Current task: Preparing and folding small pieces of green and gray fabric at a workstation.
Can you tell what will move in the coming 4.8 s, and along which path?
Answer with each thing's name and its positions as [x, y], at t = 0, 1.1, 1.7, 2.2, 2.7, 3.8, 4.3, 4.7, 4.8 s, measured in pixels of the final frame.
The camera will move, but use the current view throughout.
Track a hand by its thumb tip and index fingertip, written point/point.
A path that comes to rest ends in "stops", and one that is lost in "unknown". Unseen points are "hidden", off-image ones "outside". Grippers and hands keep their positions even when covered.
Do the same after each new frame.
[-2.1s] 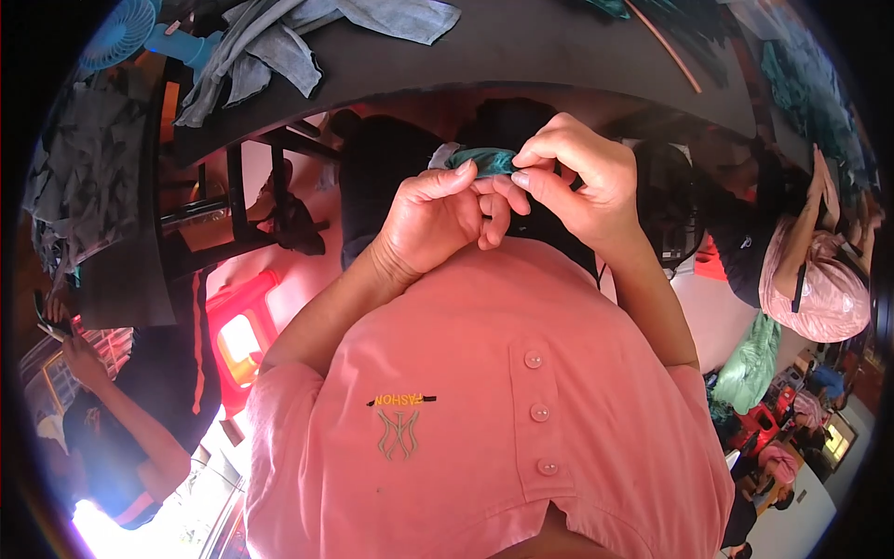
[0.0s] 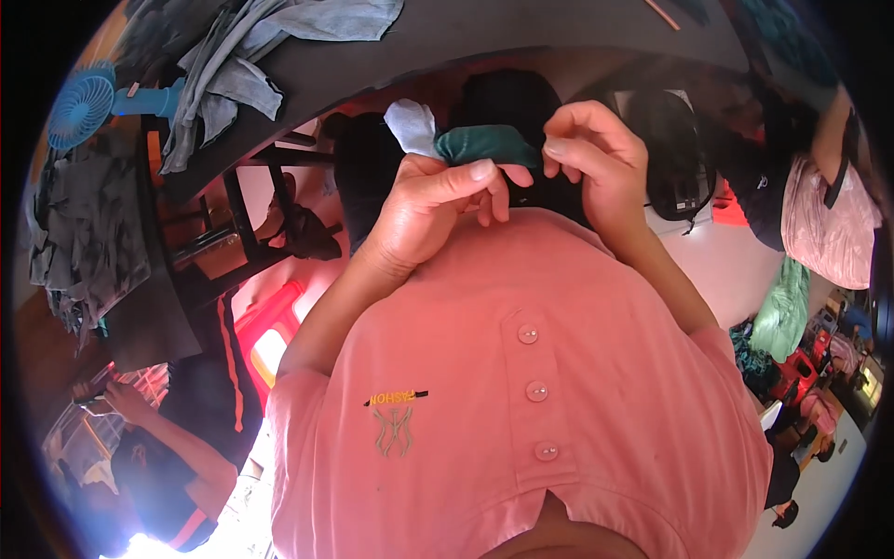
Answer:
green and gray fabric piece: [461, 143] [458, 171] [456, 173] [511, 172] [514, 192] [499, 200] [538, 234] [554, 227] [584, 232]
left hand: [496, 164]/[520, 182] [484, 203]/[477, 226] [499, 208]/[500, 208] [395, 195]/[436, 190] [494, 177]/[491, 184] [510, 206]/[503, 197] [519, 247]/[517, 230] [530, 245]/[534, 232] [534, 262]/[545, 244]
right hand: [549, 147]/[547, 134] [537, 197]/[551, 188] [485, 164]/[495, 183] [535, 161]/[547, 178] [522, 180]/[536, 189] [552, 228]/[568, 235] [563, 259]/[573, 260] [548, 262]/[557, 253] [549, 258]/[551, 242]

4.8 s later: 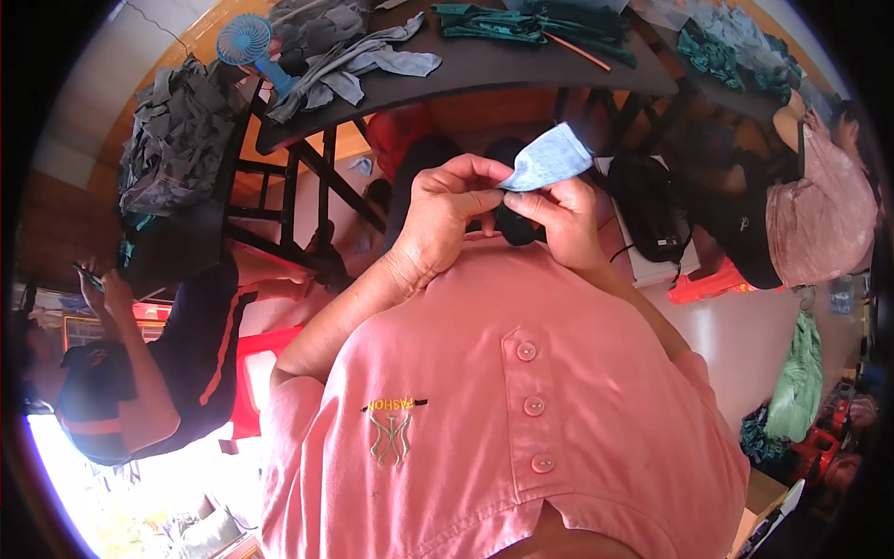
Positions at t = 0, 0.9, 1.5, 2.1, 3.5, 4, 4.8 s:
green and gray fabric piece: [534, 170] [513, 170] [557, 177] [546, 172] [520, 187] [509, 181] [502, 179]
left hand: [499, 193]/[506, 178] [488, 187]/[497, 173] [530, 190]/[538, 180] [521, 193]/[534, 177] [507, 195]/[527, 185] [501, 190]/[514, 174] [494, 187]/[502, 170]
right hand: [512, 198]/[513, 185] [526, 160]/[522, 168] [562, 168]/[558, 178] [561, 161]/[559, 179] [524, 191]/[529, 188] [514, 192]/[520, 189] [515, 179]/[520, 175]

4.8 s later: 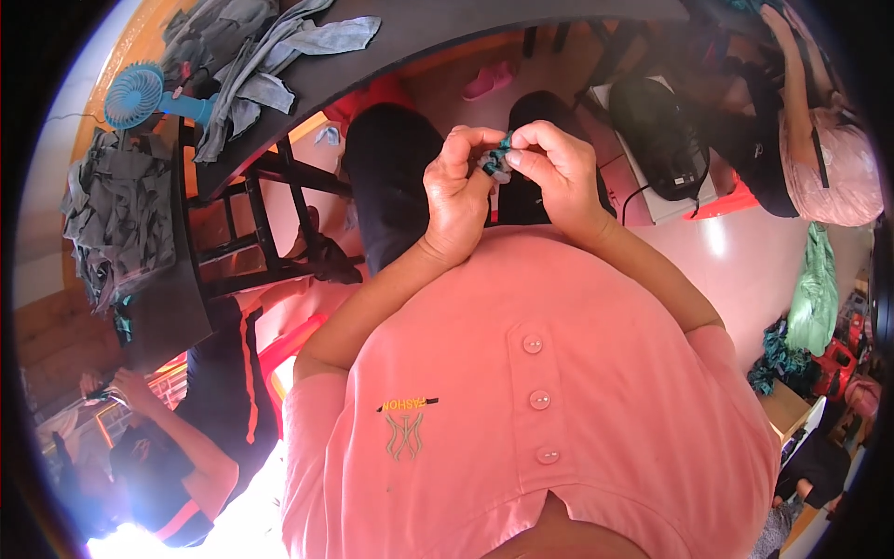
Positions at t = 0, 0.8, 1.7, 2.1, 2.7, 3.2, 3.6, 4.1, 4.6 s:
green and gray fabric piece: [497, 158] [488, 164] [494, 165] [499, 177] [502, 176] [493, 170] [479, 161] stops
left hand: [488, 167]/[495, 149] [480, 171]/[498, 154] [493, 170]/[499, 159] [492, 178]/[507, 167] [500, 182]/[511, 163] [494, 174]/[499, 161] [479, 172]/[486, 157] [484, 166]/[489, 150] [485, 172]/[484, 158]
right hand: [513, 155]/[519, 149] [504, 177]/[510, 169] [514, 152]/[513, 150] [522, 167]/[529, 162] [522, 160]/[529, 160] [508, 156]/[521, 156] [511, 156]/[516, 148] [497, 166]/[484, 145] [499, 160]/[489, 140]

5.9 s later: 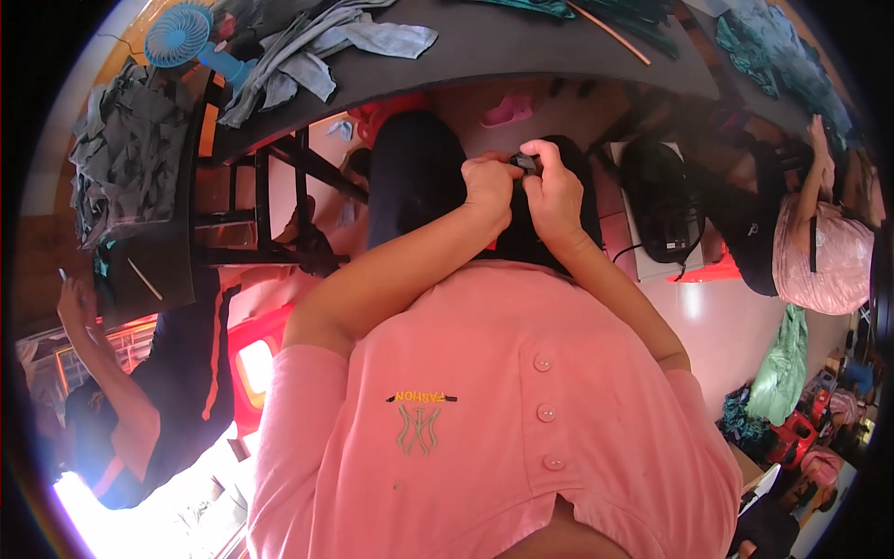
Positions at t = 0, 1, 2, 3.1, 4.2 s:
green and gray fabric piece: [522, 164] [507, 178] [504, 190] [526, 192] [514, 203]
left hand: [517, 173]/[516, 161] [502, 185]/[495, 176] [503, 191]/[503, 188] [513, 185]/[524, 186] [518, 203]/[522, 202]
right hand: [530, 180]/[530, 151] [514, 187]/[515, 172] [516, 173]/[514, 168] [551, 186]/[551, 178] [533, 207]/[528, 195]

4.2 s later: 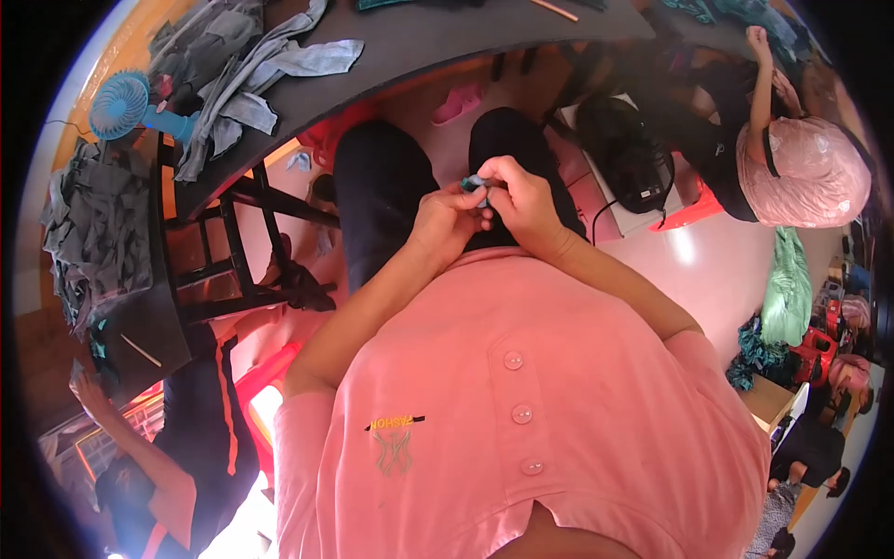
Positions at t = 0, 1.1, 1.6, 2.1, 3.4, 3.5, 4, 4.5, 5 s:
green and gray fabric piece: [476, 189] [468, 229] [471, 215] [467, 193] [467, 175] [477, 172] [484, 193] stops
left hand: [480, 188]/[485, 186] [473, 225]/[466, 212] [474, 217]/[472, 197] [468, 205]/[463, 177] [461, 196]/[463, 153] [462, 197]/[468, 158] [468, 209]/[475, 188] [479, 208]/[478, 193] [475, 199]/[478, 194]
right hand: [497, 188]/[488, 177] [478, 228]/[479, 219] [487, 222]/[490, 209] [479, 203]/[480, 190] [483, 171]/[484, 158] [490, 169]/[498, 159] [519, 163]/[520, 154] [506, 169]/[496, 162] [525, 160]/[522, 158]

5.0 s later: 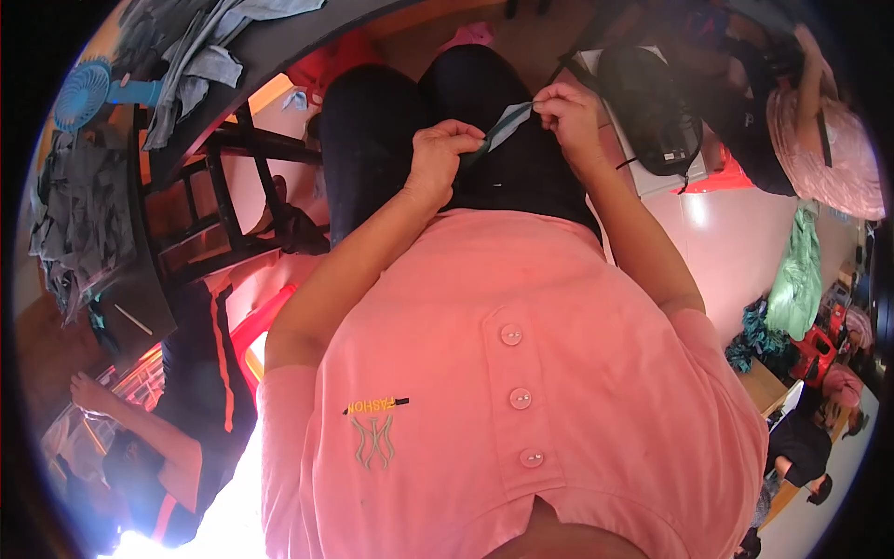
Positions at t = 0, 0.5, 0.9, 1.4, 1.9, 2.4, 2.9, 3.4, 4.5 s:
green and gray fabric piece: [496, 134] [491, 129] [497, 133] [490, 119] [490, 116] [481, 115] [483, 109] [472, 118] [486, 137]
left hand: [477, 144]/[481, 138] [474, 130]/[479, 128] [487, 137]/[489, 122] [486, 140]/[480, 118] [480, 140]/[480, 123] [472, 145]/[469, 121] [470, 137]/[474, 122] [458, 138]/[466, 122] [474, 150]/[481, 135]
right hand: [537, 105]/[534, 102] [503, 136]/[507, 130] [506, 141]/[509, 134] [497, 130]/[502, 133] [495, 135]/[498, 137] [482, 140]/[483, 136] [490, 132]/[492, 137] [488, 129]/[489, 133] [492, 141]/[498, 142]

